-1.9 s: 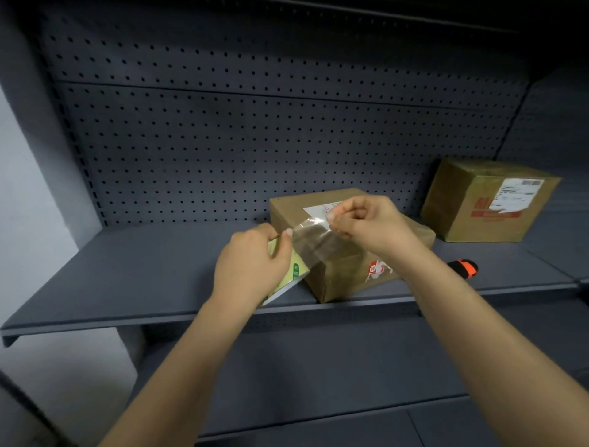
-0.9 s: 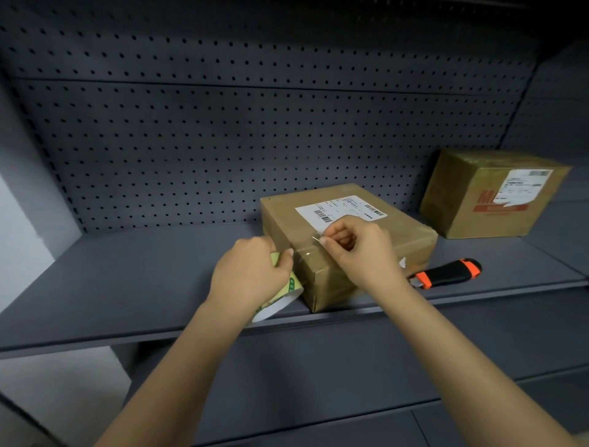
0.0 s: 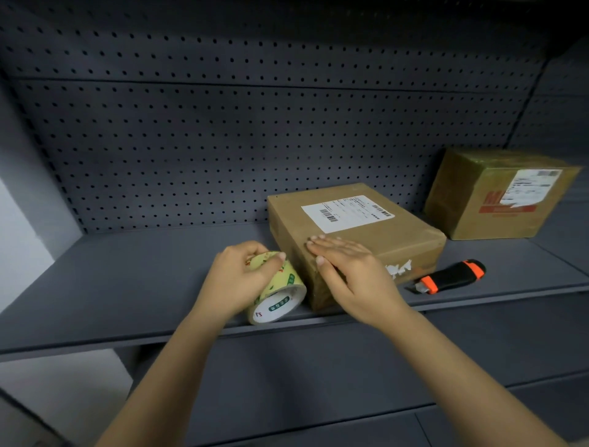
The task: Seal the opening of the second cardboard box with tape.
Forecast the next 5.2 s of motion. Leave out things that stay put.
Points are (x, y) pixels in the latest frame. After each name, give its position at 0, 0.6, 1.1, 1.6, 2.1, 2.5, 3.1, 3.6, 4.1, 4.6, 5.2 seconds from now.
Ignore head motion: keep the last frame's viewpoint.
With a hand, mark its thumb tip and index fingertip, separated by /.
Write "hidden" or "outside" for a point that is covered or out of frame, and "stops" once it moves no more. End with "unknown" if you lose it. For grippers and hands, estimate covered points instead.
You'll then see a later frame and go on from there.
roll of clear tape with yellow-green core: (277, 291) (268, 296) (256, 300) (258, 299) (256, 299) (261, 301) (255, 298) (255, 297) (256, 298) (266, 296) (302, 296)
black and orange utility knife: (450, 277) (450, 277) (450, 277) (450, 277) (449, 290) (440, 295) (273, 290) (265, 279) (297, 335) (374, 281) (470, 250)
left hand: (283, 250)/(273, 268) (286, 251)/(272, 255) (281, 257)/(279, 262) (285, 257)/(277, 262) (280, 256)/(276, 261) (279, 252)/(276, 258) (265, 249)/(265, 255) (267, 249)/(268, 254) (267, 248)/(271, 253) (275, 246)/(277, 253) (308, 245)/(311, 253)
right hand: (321, 258)/(308, 244) (322, 256)/(311, 245) (320, 256)/(309, 247) (426, 283)/(419, 281) (459, 298)/(445, 262) (431, 300)/(440, 301) (285, 290)/(302, 283) (284, 277)/(297, 278) (309, 326)/(329, 340) (368, 280)/(390, 296) (459, 254)/(482, 258)

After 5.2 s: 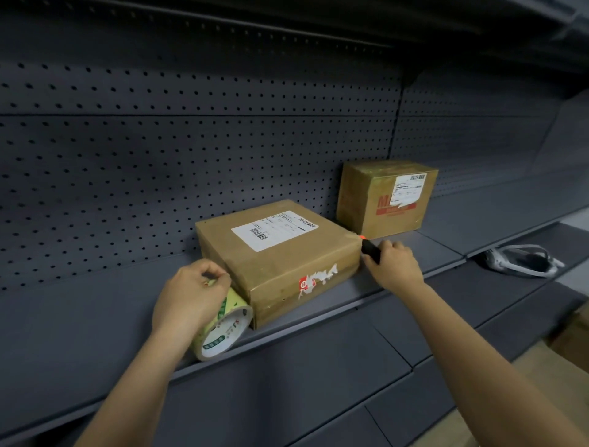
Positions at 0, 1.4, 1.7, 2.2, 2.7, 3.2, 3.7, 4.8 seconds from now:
roll of clear tape with yellow-green core: (223, 326) (199, 340) (181, 350) (160, 364) (165, 378) (190, 383) (221, 377) (225, 376)
black and orange utility knife: (371, 249) (381, 270) stops
left hand: (224, 272)/(227, 280) (208, 284)/(209, 291) (182, 293)/(184, 300) (156, 306)/(154, 314) (166, 318)/(162, 328) (191, 325)/(188, 333) (215, 321)/(214, 329) (213, 322)/(217, 330)
right hand: (365, 254)/(383, 253) (245, 266)/(249, 268) (236, 278)/(249, 271) (236, 310)/(249, 268) (231, 312)/(248, 259) (256, 307)/(254, 270) (271, 296)/(257, 273) (251, 298)/(251, 269)

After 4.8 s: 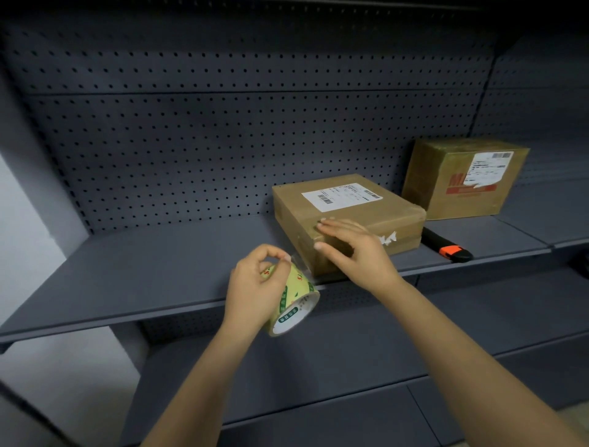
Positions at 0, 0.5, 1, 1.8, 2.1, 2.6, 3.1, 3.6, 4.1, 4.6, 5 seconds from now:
roll of clear tape with yellow-green core: (293, 300) (292, 296) (282, 295) (265, 237) (275, 240) (278, 243) (277, 241) (273, 238) (278, 240) (272, 242) (271, 237)
left hand: (286, 258)/(290, 263) (300, 260)/(299, 263) (292, 283)/(272, 297) (289, 244)/(285, 225) (301, 245)/(295, 231) (303, 250)/(296, 238) (302, 247)/(295, 235) (297, 243)/(291, 232) (294, 243)/(287, 227) (284, 254)/(277, 240) (289, 245)/(279, 237)
right hand: (317, 246)/(318, 224) (308, 271)/(310, 276) (314, 273)/(314, 278) (336, 249)/(335, 253) (345, 247)/(344, 251) (345, 247)/(345, 251) (341, 242)/(341, 246) (355, 237)/(367, 240) (306, 236)/(303, 220) (294, 252)/(302, 226) (303, 246)/(309, 232)

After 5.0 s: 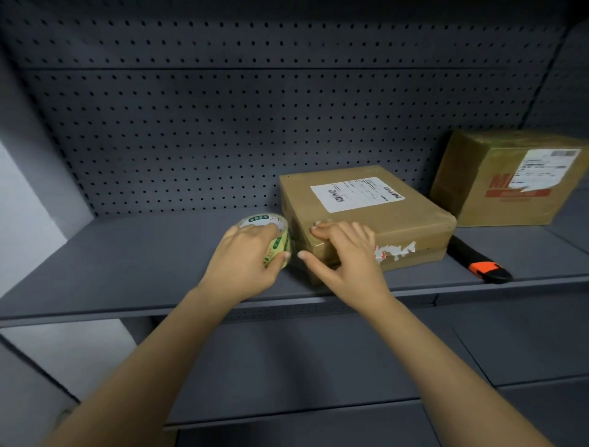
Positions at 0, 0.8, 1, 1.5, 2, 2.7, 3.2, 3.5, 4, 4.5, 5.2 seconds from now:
roll of clear tape with yellow-green core: (268, 238) (301, 246) (301, 246) (288, 237) (306, 268) (328, 268) (325, 268) (322, 268) (316, 269) stops
black and orange utility knife: (476, 261) (476, 261) (476, 261) (476, 261) (476, 261) (479, 252) (492, 251) (468, 263) (336, 299) (332, 295) (341, 311)
left hand: (288, 249)/(278, 238) (317, 264)/(306, 252) (322, 262)/(308, 254) (314, 251)/(315, 235) (315, 240)/(307, 245) (338, 242)/(326, 246) (334, 240)/(327, 246) (329, 239)/(322, 243) (324, 234)/(321, 237) stops
right hand: (302, 251)/(312, 235) (337, 254)/(349, 248) (338, 251)/(348, 251) (338, 251)/(348, 252) (341, 258)/(348, 235) (477, 258)/(493, 251) (493, 265)/(522, 265) (461, 284)/(468, 276) (324, 315)/(333, 311) (319, 310)/(333, 309) (326, 323)/(335, 322)

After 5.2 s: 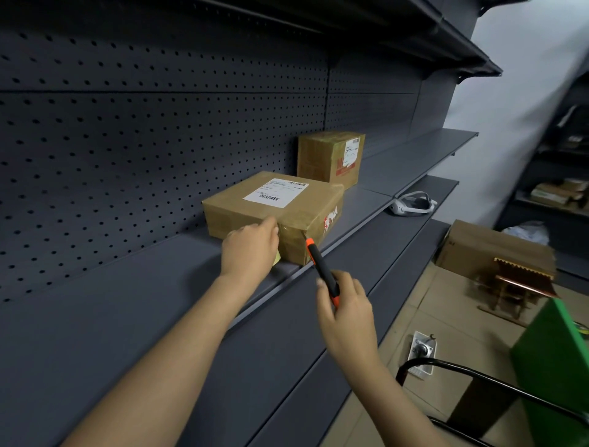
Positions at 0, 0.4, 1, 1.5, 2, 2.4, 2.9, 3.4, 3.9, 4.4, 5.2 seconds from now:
roll of clear tape with yellow-green core: (276, 257) (275, 255) (279, 251) (281, 250) (285, 251) (283, 254) (277, 255) (233, 253) (255, 251) (235, 252) (211, 253)
black and orange utility knife: (323, 269) (347, 202) (349, 201) (351, 199) (353, 206) stops
flat cardboard box with white label on top: (273, 213) (273, 213) (273, 213) (273, 213) (273, 213) (281, 211) (283, 210) (287, 207) (283, 207) stops
left hand: (274, 224)/(269, 230) (273, 225)/(269, 232) (282, 232)/(281, 236) (287, 227)/(283, 235) (287, 225)/(282, 229) (281, 222)/(276, 227) (276, 227)/(271, 231) (225, 227)/(222, 233) (251, 226)/(247, 231) (231, 225)/(232, 229) (209, 228)/(198, 209)
right hand: (321, 281)/(322, 279) (347, 214)/(358, 207) (353, 208)/(361, 205) (349, 202)/(357, 203) (317, 205)/(312, 203) (298, 231)/(295, 217) (296, 234)/(295, 219) (294, 227)/(295, 215) (275, 227)/(282, 222) (248, 225)/(255, 218) (224, 227)/(219, 219)

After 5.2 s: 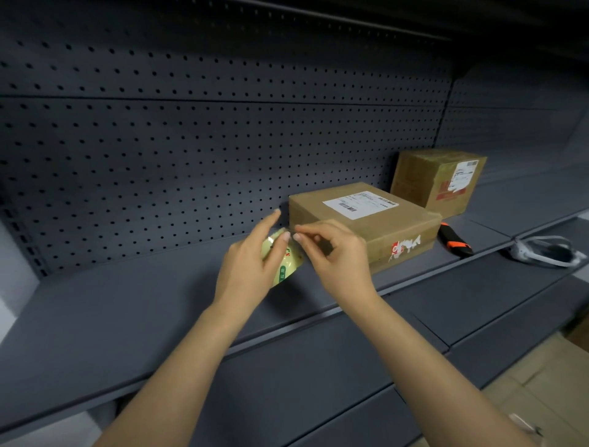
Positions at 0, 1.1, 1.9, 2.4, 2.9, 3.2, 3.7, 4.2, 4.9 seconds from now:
roll of clear tape with yellow-green core: (284, 256) (277, 267) (257, 271) stops
flat cardboard box with white label on top: (363, 228) (363, 228) (381, 223) (377, 222) (371, 221) (366, 223) stops
left hand: (286, 233)/(281, 213) (294, 268)/(280, 260) (359, 256)/(332, 232) (358, 256)/(346, 265) (359, 262)/(330, 225) (361, 262)/(332, 217) (355, 262)/(323, 228) (352, 269)/(334, 249) (354, 263)/(327, 236)
right hand: (300, 235)/(297, 226) (342, 263)/(334, 257) (372, 248)/(367, 232) (370, 253)/(364, 234) (362, 248)/(357, 231) (363, 248)/(357, 230) (358, 246)/(346, 222) (352, 251)/(346, 224) (359, 259)/(346, 224)

